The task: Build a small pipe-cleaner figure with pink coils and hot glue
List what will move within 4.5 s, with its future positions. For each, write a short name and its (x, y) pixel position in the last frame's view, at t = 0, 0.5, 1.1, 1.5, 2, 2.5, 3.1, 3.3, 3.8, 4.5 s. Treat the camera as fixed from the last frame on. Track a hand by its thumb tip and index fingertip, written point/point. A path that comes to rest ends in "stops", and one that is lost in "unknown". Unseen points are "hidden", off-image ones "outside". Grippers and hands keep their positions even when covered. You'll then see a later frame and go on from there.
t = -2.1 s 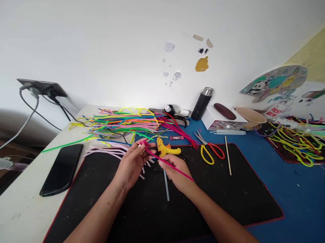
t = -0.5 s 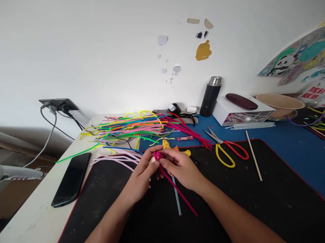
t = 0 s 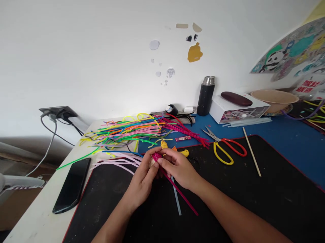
left hand: (158, 159)/(162, 148) (161, 160)/(158, 148) (158, 155)/(160, 153) (160, 158)/(161, 154) (155, 156)/(156, 152) (155, 156)/(155, 152) (157, 158)/(159, 152) (156, 158)/(158, 153) (159, 160)/(160, 154) (155, 157)/(158, 150)
right hand: (154, 159)/(152, 156) (157, 157)/(155, 156) (157, 159)/(156, 157) (158, 160)/(156, 157) (156, 156)/(154, 154) (158, 154)/(157, 155) (159, 154)/(159, 157) (158, 155)/(158, 157) (157, 156)/(159, 157) (160, 152)/(158, 151)

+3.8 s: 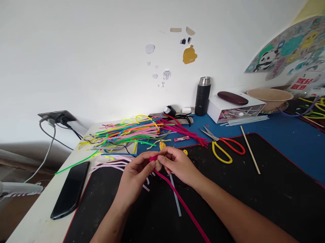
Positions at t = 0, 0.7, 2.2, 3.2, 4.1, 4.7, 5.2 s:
left hand: (157, 160)/(158, 154) (153, 157)/(155, 150) (160, 163)/(161, 148) (151, 157)/(155, 150) (153, 155)/(151, 152) (151, 155)/(155, 149) (151, 156)/(154, 151)
right hand: (155, 156)/(157, 157) (158, 153)/(156, 152) (156, 154)/(156, 156) (156, 155)/(155, 155) (155, 163)/(151, 153) (152, 159)/(151, 158) (156, 162)/(152, 161)

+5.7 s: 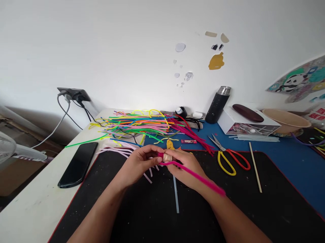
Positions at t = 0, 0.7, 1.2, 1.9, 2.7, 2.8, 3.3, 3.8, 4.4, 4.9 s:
pink and cream coiled pipe-cleaner figure: (165, 157) (163, 153) (166, 153) (165, 152) (171, 160) (172, 161) (175, 164) stops
left hand: (165, 158)/(164, 153) (165, 155)/(162, 150) (169, 157)/(165, 151) (165, 153)/(161, 148) (173, 165)/(171, 159) (174, 166)/(172, 160) (176, 168)/(172, 162) (175, 167)/(173, 162) (173, 167)/(177, 156) (172, 168)/(176, 159)
right hand: (167, 162)/(160, 155) (167, 156)/(163, 148) (168, 153)/(163, 157) (168, 152)/(169, 164) (170, 150)/(170, 163) (169, 151)/(169, 162) (170, 148)/(169, 157) (168, 150)/(166, 155) (170, 151)/(169, 153) (171, 149)/(170, 158)

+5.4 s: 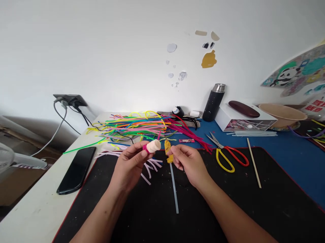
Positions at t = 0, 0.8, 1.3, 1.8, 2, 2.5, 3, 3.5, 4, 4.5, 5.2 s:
pink and cream coiled pipe-cleaner figure: (152, 146) (155, 149) (154, 145) (158, 147) (158, 147) (159, 148) (164, 155) (167, 158) (167, 158) (165, 156) (164, 155)
left hand: (148, 150)/(146, 143) (151, 151)/(154, 144) (148, 150)/(154, 142) (155, 148)/(154, 145) (157, 149)/(155, 144) (158, 151)/(156, 144) (163, 158)/(165, 151) (165, 162)/(162, 155) (164, 155)/(163, 152) (167, 159)/(161, 144) (170, 157)/(173, 154)
right hand: (171, 145)/(167, 155) (162, 157)/(160, 159) (163, 156)/(159, 158) (162, 157)/(159, 161) (161, 158)/(159, 162) (165, 157)/(161, 160) (169, 152)/(165, 155) (169, 151)/(166, 154) (166, 149)/(165, 153) stops

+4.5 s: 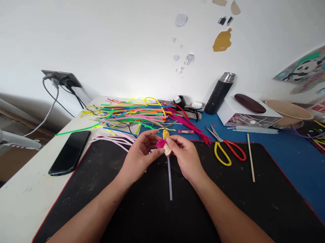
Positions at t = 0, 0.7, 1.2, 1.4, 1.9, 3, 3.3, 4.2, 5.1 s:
pink and cream coiled pipe-cleaner figure: (164, 146) (162, 144) (156, 141) (156, 140) (156, 141) (154, 141) (154, 141) (152, 138) (159, 145)
left hand: (165, 148)/(159, 133) (169, 147)/(171, 144) (163, 145)/(163, 139) (161, 143)/(159, 129) (158, 141)/(158, 134) (158, 140)/(160, 134) (158, 140)/(160, 133) (156, 143)/(150, 132) (155, 156)/(164, 149)
right hand: (165, 138)/(164, 141) (166, 138)/(164, 140) (163, 139)/(161, 142) (164, 140)/(162, 142) (164, 139)/(163, 143) (164, 141)/(162, 145) (164, 141)/(163, 145) (173, 134)/(171, 136) (158, 148)/(155, 145)

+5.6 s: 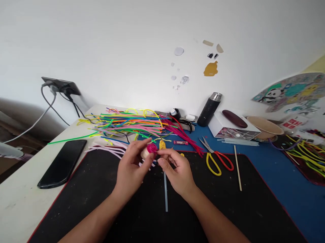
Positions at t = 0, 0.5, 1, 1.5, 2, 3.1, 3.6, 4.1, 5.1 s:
pink and cream coiled pipe-cleaner figure: (149, 151) (141, 143) (141, 144) (141, 144) (140, 144) (143, 145) (140, 143) (140, 143) (144, 147)
scissors with red and yellow handles: (214, 156) (214, 156) (213, 157) (213, 156) (213, 156) (218, 161) (209, 187) (170, 192) (159, 174)
left hand: (153, 152)/(151, 139) (141, 141)/(140, 142) (141, 140)/(140, 141) (140, 140)/(140, 140) (140, 140)/(140, 141) (142, 142)/(144, 138) (139, 140)/(136, 141) (138, 139)/(135, 141) (148, 145)/(147, 143)
right hand: (158, 158)/(156, 155) (185, 148)/(183, 149) (213, 160)/(212, 154) (214, 160)/(214, 152) (215, 160)/(215, 153) (215, 166)/(217, 155) (211, 192)/(198, 178) (171, 197)/(165, 173) (165, 182)/(160, 161)

